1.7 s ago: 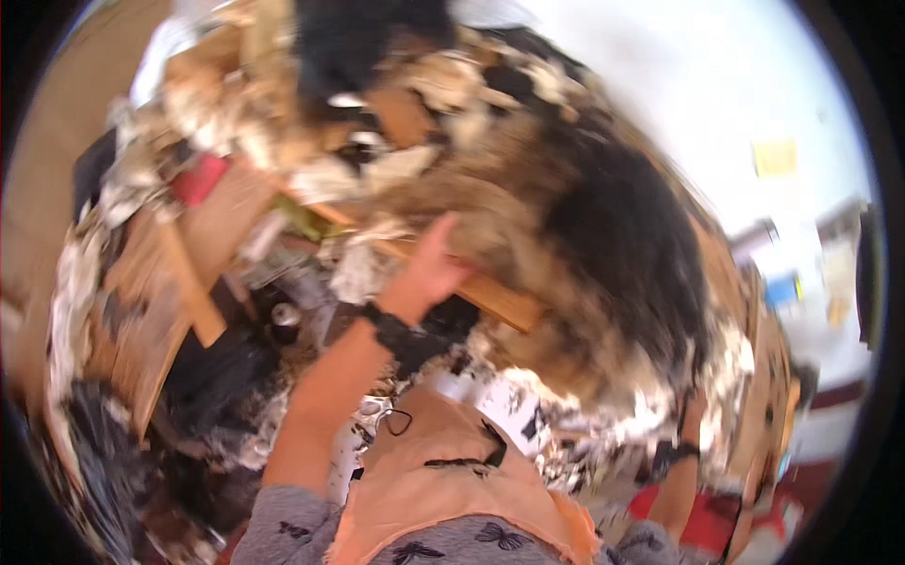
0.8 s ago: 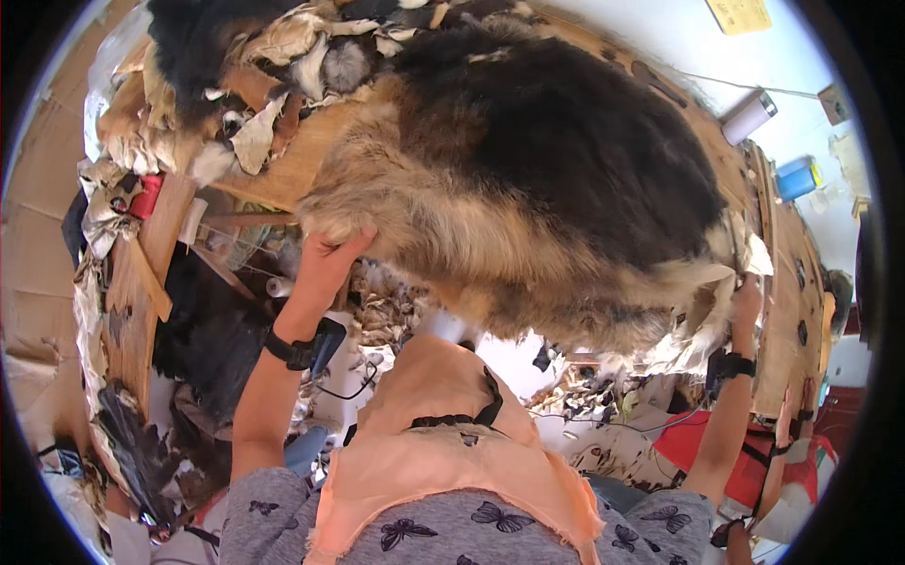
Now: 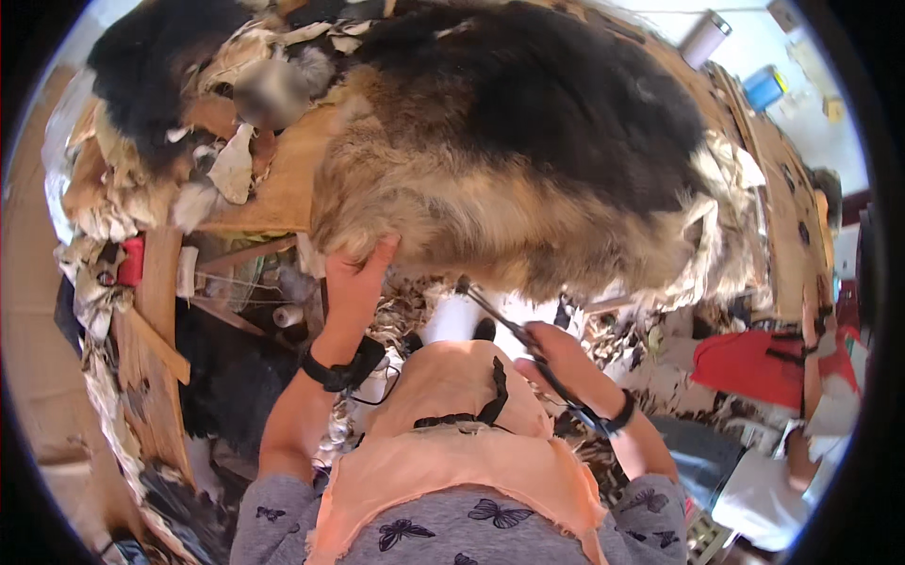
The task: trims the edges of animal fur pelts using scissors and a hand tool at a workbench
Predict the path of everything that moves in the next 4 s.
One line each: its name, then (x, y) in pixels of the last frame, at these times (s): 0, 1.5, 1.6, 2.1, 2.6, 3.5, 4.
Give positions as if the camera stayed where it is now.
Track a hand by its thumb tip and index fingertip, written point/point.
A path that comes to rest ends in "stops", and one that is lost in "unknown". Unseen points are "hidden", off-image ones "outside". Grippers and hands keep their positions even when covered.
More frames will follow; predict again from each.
large black and tan fur pelt: (516, 155) (511, 160) (512, 159) (528, 171) (535, 172) (528, 170) (522, 167)
large black-handled scissors: (526, 343) (431, 313) (433, 312) (411, 334) (425, 303) (441, 283) (492, 319)
left hand: (390, 240)/(391, 230) (405, 252)/(413, 248) (409, 259)/(416, 252) (416, 265)/(425, 252) (394, 270)/(409, 254) (369, 267)/(388, 231) (350, 258)/(364, 222)
right hand: (518, 365)/(526, 334) (415, 329)/(418, 315) (423, 318)/(408, 308) (421, 317)/(388, 323) (438, 293)/(396, 292) (458, 278)/(422, 277) (493, 317)/(468, 336)

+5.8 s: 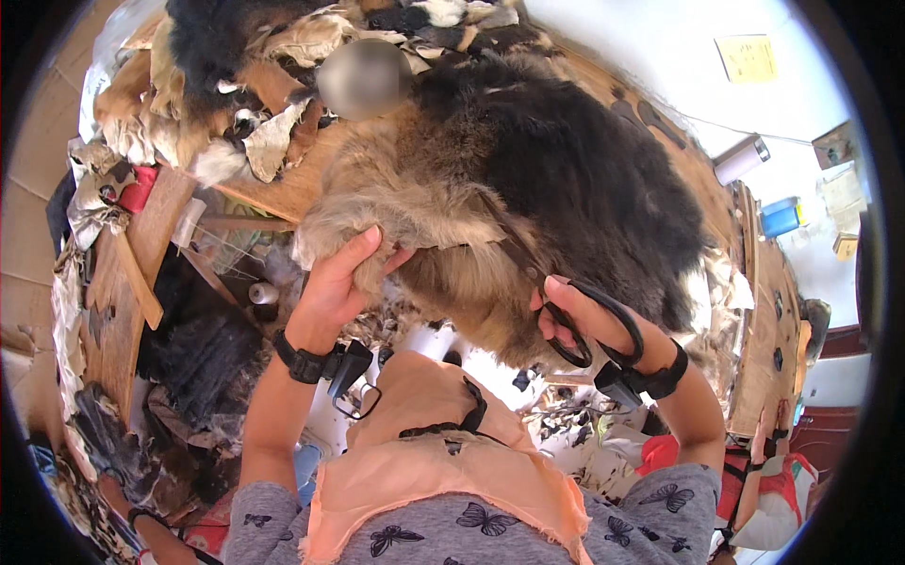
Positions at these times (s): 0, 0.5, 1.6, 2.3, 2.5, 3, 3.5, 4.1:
large black and tan fur pelt: (523, 205) (526, 213) (520, 207) (514, 208) (512, 207) (515, 192) (518, 188) (507, 179)
large black-handled scissors: (549, 280) (550, 258) (508, 224) (479, 215) (481, 218) (463, 214) (443, 215) (421, 218)
left hand: (373, 232)/(379, 201) (364, 229)/(375, 201) (353, 233)/(354, 200) (347, 243)/(345, 202) (336, 239)/(334, 196) (313, 215)/(315, 203) (310, 205)/(312, 185) (293, 197)/(297, 207)
right hand: (552, 282)/(542, 316) (541, 281)/(567, 274) (509, 236)/(525, 245) (479, 231)/(505, 234) (475, 236)/(505, 232) (463, 238)/(484, 227) (432, 238)/(461, 219) (413, 250)/(441, 216)

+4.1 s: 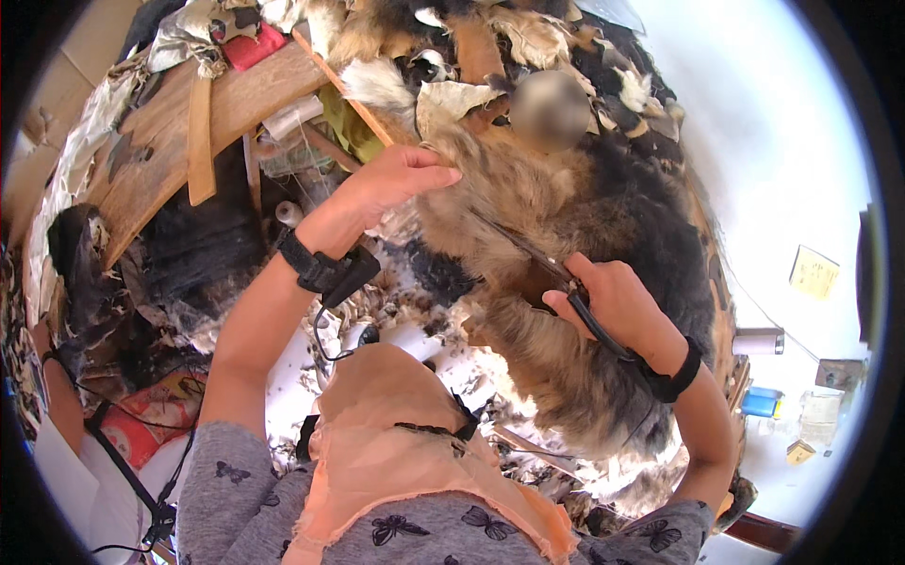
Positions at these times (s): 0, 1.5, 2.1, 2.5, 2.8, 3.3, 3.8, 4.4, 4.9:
large black and tan fur pelt: (594, 261) (579, 269) (581, 264) (578, 271) (581, 295) stops
large black-handled scissors: (566, 280) (460, 319) (457, 302) (425, 274) (413, 258) (480, 385) (545, 484) (556, 515) (564, 505)
small tan fur scrap: hidden hidden hidden (322, 215) (329, 227) (307, 305) hidden hidden hidden
left hand: (455, 178)/(448, 188) (391, 184)/(394, 191) (381, 209)/(381, 223) (373, 235)/(373, 246) (355, 257)/(361, 254) (314, 290)/(315, 286) (465, 365)/(463, 358) (568, 452)/(560, 452) (526, 418)/(519, 417)
right hand: (548, 304)/(577, 286) (446, 343)/(465, 339) (439, 306)/(463, 311) (412, 281)/(436, 298) (398, 258)/(408, 281) (467, 393)/(483, 389) (533, 484)/(546, 475) (550, 518)/(547, 512) (557, 506)/(552, 501)

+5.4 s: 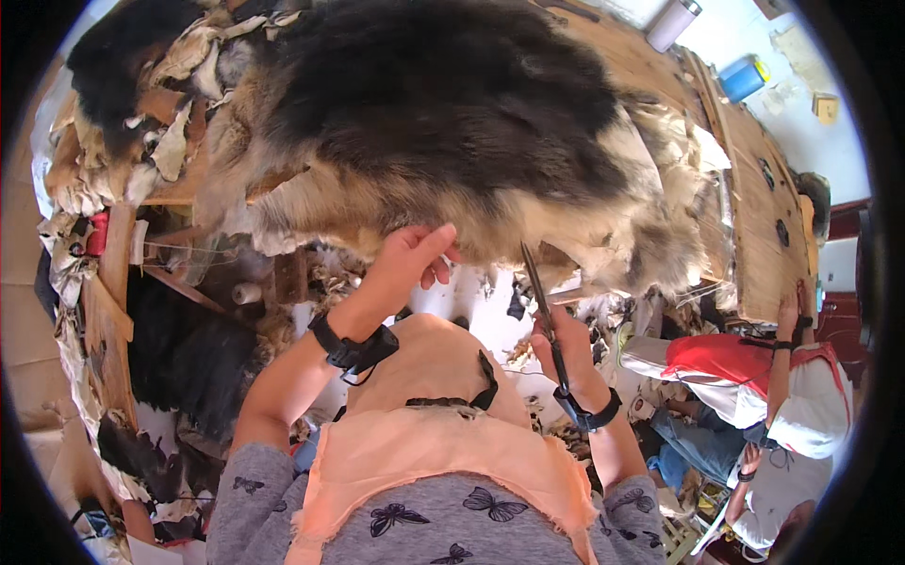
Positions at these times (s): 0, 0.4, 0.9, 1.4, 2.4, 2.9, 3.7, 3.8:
large black and tan fur pelt: (431, 134) (444, 127) (450, 130) (434, 143) (383, 144) (383, 145) (249, 98) (236, 95)
large black-handled scissors: (547, 322) (567, 327) (658, 263) (692, 269) (648, 241) (627, 267) (597, 254) (588, 255)
left hand: (449, 231)/(454, 257) (439, 250)/(441, 267) (415, 210)/(421, 231) (280, 200)/(278, 170) (211, 147)/(205, 128) (345, 91)/(299, 52) unknown
right hand: (530, 334)/(542, 327) (551, 344)/(559, 337) (654, 278)/(670, 265) (684, 283)/(702, 268) (635, 240)/(648, 245) (618, 278)/(631, 276) (587, 263)/(593, 283) (579, 258)/(579, 282)

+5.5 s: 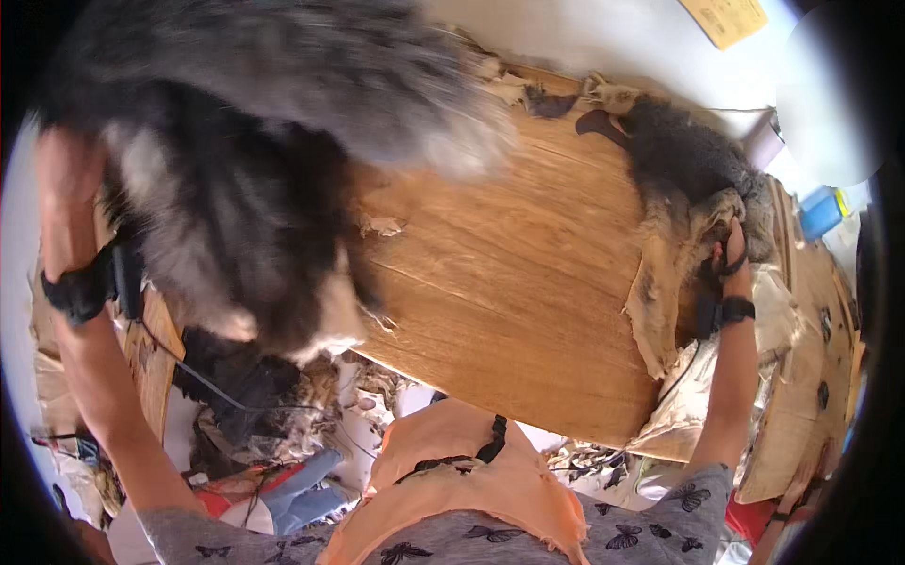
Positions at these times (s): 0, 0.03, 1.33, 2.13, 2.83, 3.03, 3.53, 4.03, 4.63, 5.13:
large black and tan fur pelt: (254, 148) (249, 155) (407, 303) (384, 310) (410, 306) (402, 317) (393, 272) (508, 274) (538, 277) (526, 269)
large black-handled scissors: (725, 251) (721, 243) (631, 371) (555, 152) (357, 137) (353, 161) (641, 98) (684, 429) (732, 415) (792, 359)
smaller dark brown fur pelt: (683, 191) (674, 181) (656, 192) stops
left hand: (114, 152)/(118, 131) (119, 121)/(123, 102) (292, 382)/(310, 388) (301, 369)/(295, 369) (300, 379)/(321, 374) (303, 374)/(313, 365) unknown
right hand: (723, 210)/(713, 226) (721, 208)/(711, 224) (606, 381)/(619, 366) (523, 182)/(555, 154) (364, 155)/(353, 120) (356, 164)/(342, 143) (617, 44)/(623, 27) (687, 448)/(704, 430) (733, 436)/(747, 408) (789, 371)/(805, 348)

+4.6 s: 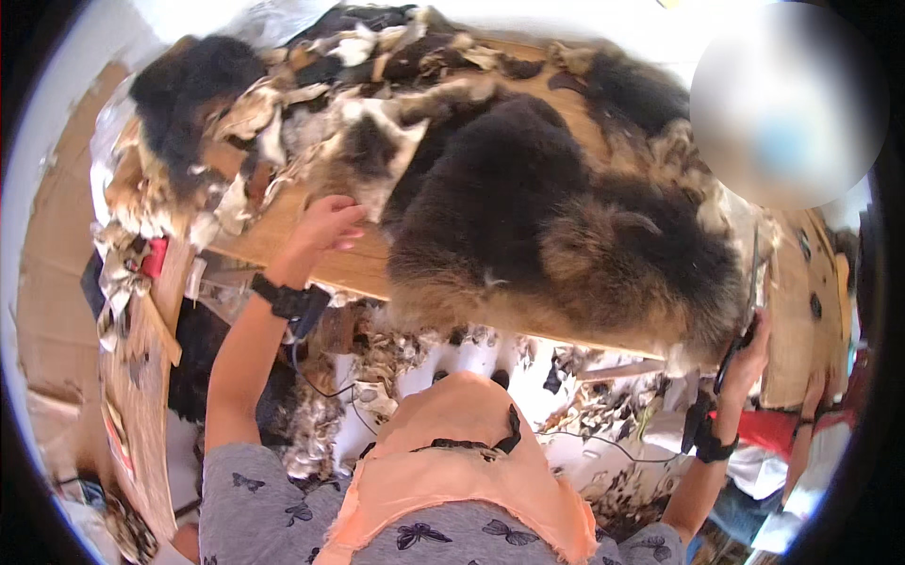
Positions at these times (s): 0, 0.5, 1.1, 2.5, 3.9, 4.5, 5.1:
large black and tan fur pelt: (537, 226) (532, 208) (486, 201) (495, 223) (520, 261) (560, 222) (514, 205)
large black-handled scissors: (745, 318) (787, 259) (716, 298) (687, 327) (689, 327) (734, 211) (623, 350)
left hand: (362, 206)/(360, 208) (328, 108)/(326, 114) (229, 138)/(228, 129) (299, 199)/(301, 202) (440, 191)/(446, 191) (471, 191)/(481, 169) (441, 271)/(444, 251)
right hand: (751, 338)/(757, 308) (786, 269)/(795, 247) (705, 309)/(719, 284) (683, 337)/(694, 305) (678, 342)/(696, 308) (721, 266)/(744, 256) (614, 355)/(626, 355)

